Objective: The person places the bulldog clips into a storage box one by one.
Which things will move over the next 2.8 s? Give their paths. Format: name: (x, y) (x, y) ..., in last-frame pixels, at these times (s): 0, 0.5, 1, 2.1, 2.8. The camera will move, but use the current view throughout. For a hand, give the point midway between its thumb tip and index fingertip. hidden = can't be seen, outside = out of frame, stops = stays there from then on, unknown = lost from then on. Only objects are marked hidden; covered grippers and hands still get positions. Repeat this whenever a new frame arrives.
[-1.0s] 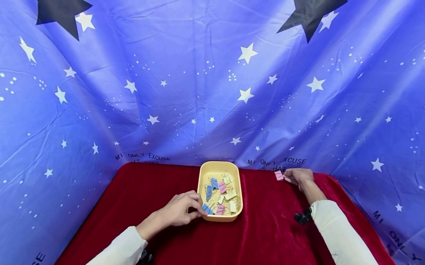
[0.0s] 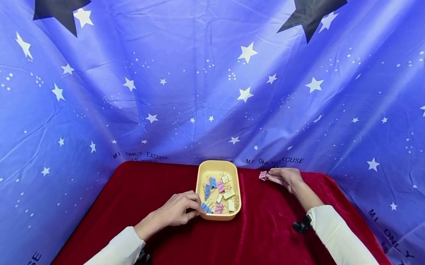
pink bulldog clip: (263, 176) (250, 171) (229, 166) (219, 173) (216, 175)
right hand: (276, 171) (263, 166) (244, 163) (229, 166) (240, 166)

